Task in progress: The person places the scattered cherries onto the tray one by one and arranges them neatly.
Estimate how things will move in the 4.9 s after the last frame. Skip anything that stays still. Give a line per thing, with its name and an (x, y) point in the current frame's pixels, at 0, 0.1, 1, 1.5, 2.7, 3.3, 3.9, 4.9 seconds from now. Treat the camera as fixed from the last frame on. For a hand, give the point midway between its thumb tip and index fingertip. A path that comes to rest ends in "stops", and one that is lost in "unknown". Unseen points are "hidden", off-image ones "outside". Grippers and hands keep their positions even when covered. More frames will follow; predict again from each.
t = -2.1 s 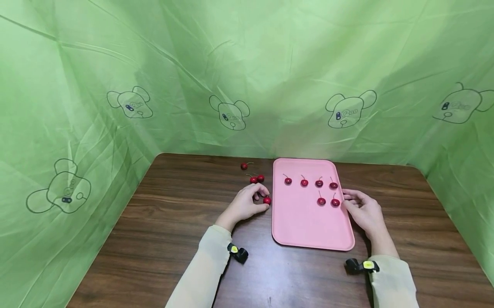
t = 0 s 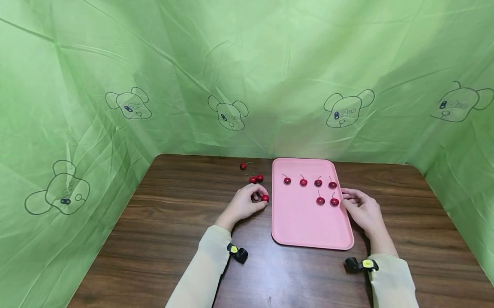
red cherry: (266, 198) (266, 198) (264, 195) (265, 191) (300, 189) (307, 195) (306, 198) (308, 199)
left hand: (265, 200) (265, 201) (263, 197) (264, 194) (301, 192) (308, 197) stops

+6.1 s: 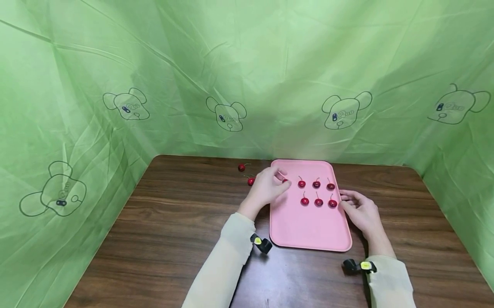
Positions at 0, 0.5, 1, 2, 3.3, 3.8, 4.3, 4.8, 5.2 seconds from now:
left hand: (287, 179) (265, 170) (251, 174) (249, 183) stops

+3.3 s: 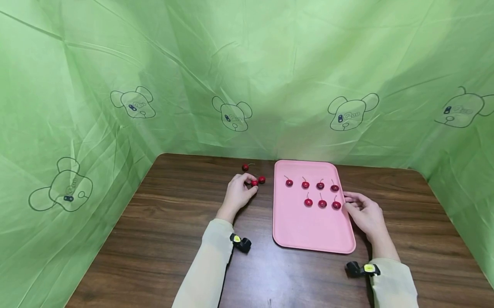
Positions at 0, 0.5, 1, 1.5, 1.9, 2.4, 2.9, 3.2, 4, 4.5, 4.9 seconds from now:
red cherry: (255, 183) (254, 183) (254, 182) (254, 182) (254, 180) (256, 176) (270, 177) (279, 181) (292, 193) (291, 196) (290, 198)
left hand: (254, 185) (254, 185) (254, 185) (254, 183) (254, 182) (257, 177) (271, 179) (280, 183) (293, 196) (292, 199) (291, 201)

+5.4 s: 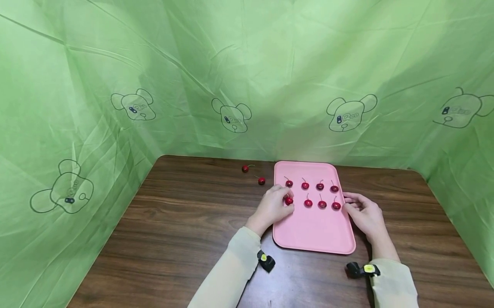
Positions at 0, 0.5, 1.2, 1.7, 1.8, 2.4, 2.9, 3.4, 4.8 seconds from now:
left hand: (291, 204) (292, 202) (292, 201) (283, 188) (280, 185) (265, 172) (246, 162) (244, 164) (245, 168)

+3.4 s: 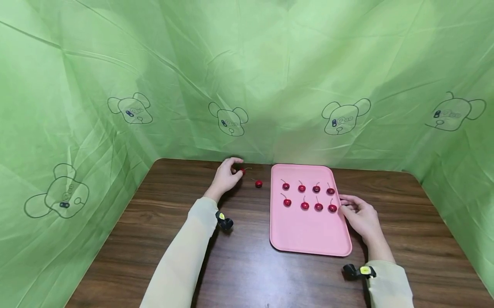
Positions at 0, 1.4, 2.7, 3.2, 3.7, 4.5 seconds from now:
red cherry: (242, 171) (243, 171) (251, 168) (278, 173) (299, 182) (329, 210)
left hand: (241, 167) (242, 171) (252, 170) (279, 174) (300, 185) (332, 213)

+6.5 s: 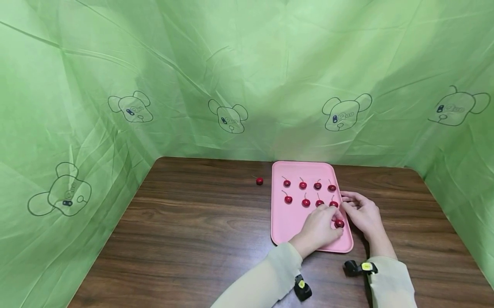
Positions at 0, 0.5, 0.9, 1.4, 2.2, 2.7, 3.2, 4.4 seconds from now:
left hand: (341, 227) (342, 226) (341, 225) (332, 219) (282, 177) (260, 175) (261, 180) (260, 183)

